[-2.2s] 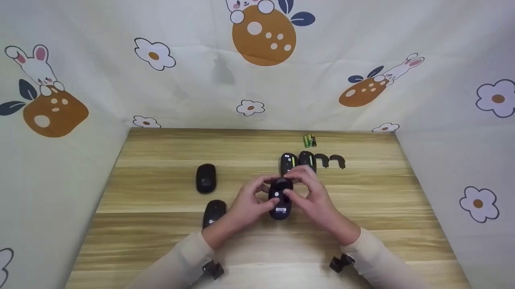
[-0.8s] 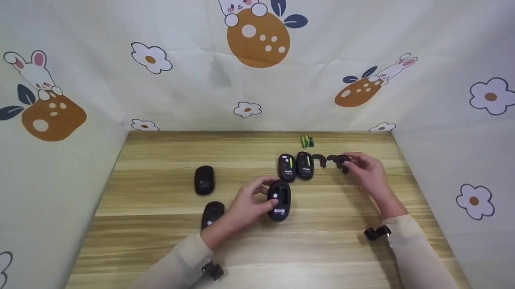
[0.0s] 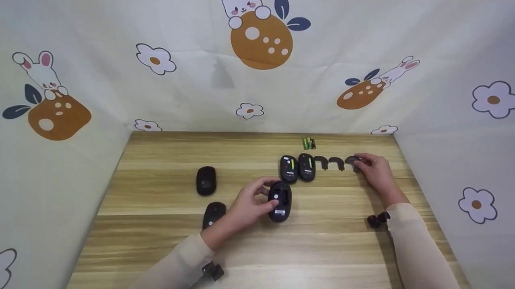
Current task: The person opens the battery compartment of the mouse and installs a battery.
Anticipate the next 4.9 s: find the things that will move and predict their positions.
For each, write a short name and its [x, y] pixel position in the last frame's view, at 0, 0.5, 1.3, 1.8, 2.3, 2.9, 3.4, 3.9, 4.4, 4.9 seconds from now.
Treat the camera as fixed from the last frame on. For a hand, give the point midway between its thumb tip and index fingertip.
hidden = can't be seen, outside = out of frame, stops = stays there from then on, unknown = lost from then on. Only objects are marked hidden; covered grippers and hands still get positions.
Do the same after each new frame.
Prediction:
black and gold battery: [313, 144] [313, 144] [313, 144] [313, 144] [313, 142] [317, 144] [315, 146] [309, 155] [299, 168] [288, 184]
right hand: [352, 160] [352, 162] [334, 147] [313, 142] [308, 144] [314, 144] [314, 145] [306, 155] [297, 168] [287, 183]

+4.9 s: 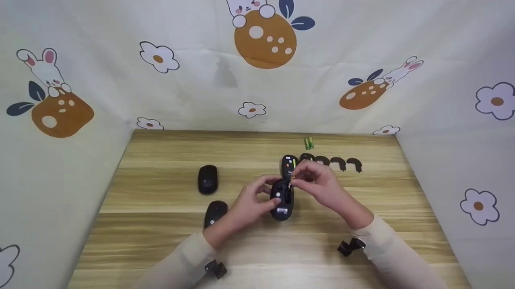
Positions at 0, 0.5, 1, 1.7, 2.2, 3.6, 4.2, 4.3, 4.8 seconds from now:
black wireless mouse with white label: [282, 201] [281, 201] [281, 200] [281, 201] [282, 201] [278, 189] [273, 181] [272, 179] [272, 168]
black and gold battery: [290, 184] [287, 192] [287, 195] [287, 197] [288, 197] [283, 182] [278, 174] [277, 173] [276, 162]
left hand: [278, 191] [278, 192] [277, 191] [278, 192] [279, 193] [271, 191] [266, 184] [266, 181] [266, 170]
right hand: [289, 182] [284, 188] [283, 193] [282, 189] [283, 190] [278, 191] [272, 183] [272, 181] [272, 169]

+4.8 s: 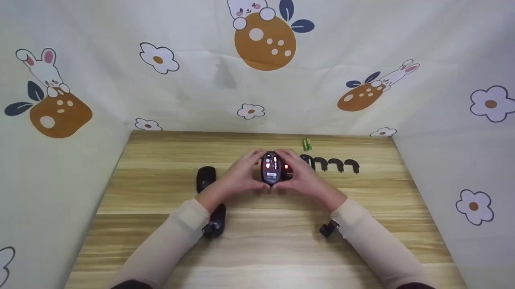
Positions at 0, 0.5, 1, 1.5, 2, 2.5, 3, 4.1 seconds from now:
left hand: [265, 171] [265, 169] [265, 172] [265, 174] [265, 175] [263, 172] [253, 176] [213, 207]
right hand: [271, 170] [268, 168] [267, 170] [267, 172] [266, 174] [268, 172] [270, 175] [237, 214]

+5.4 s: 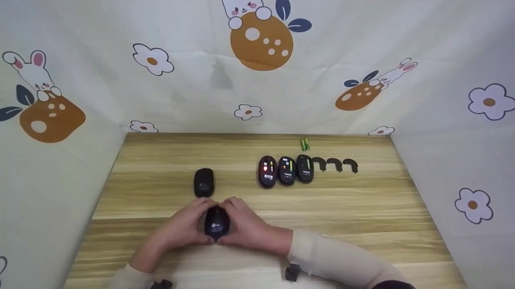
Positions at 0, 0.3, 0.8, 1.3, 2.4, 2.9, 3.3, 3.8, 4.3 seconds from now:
black wireless mouse with white logo: [216, 222] [224, 220] [234, 217] [243, 214] [267, 210] [270, 208] [272, 205] stops
left hand: [214, 225] [220, 222] [229, 218] [239, 215] [262, 210] [265, 209] [266, 206] stops
right hand: [215, 226] [222, 224] [231, 220] [241, 217] [265, 212] [269, 209] [271, 208] stops

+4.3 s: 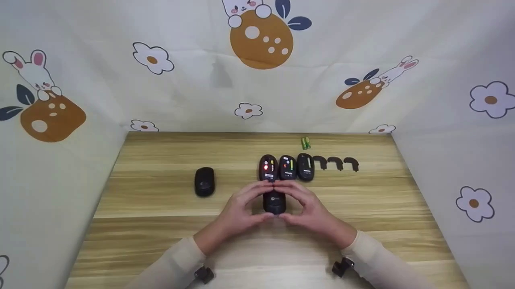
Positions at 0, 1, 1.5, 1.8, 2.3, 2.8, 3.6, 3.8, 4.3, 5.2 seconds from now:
black rounded battery cover: hidden hidden [275, 197] [275, 195] [275, 194] [276, 196] [277, 189] [278, 188] [283, 182] [306, 173]
right hand: [274, 206] [276, 200] [275, 199] [275, 196] [275, 197] [273, 201] [275, 193] [276, 192] [282, 187] [305, 176]

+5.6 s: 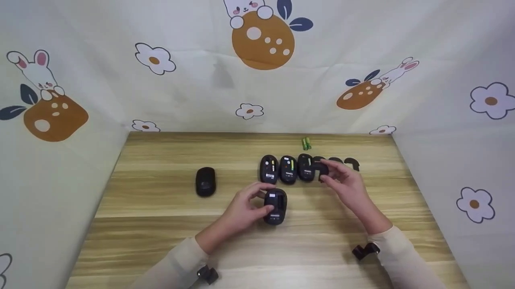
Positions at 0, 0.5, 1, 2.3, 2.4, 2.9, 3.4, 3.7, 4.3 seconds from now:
black rounded battery cover: [320, 169] [336, 165] [353, 163] [369, 160] stops
right hand: [318, 172] [334, 169] [351, 165] [368, 163] [367, 163] [367, 165] [367, 162] [364, 156] [326, 145]

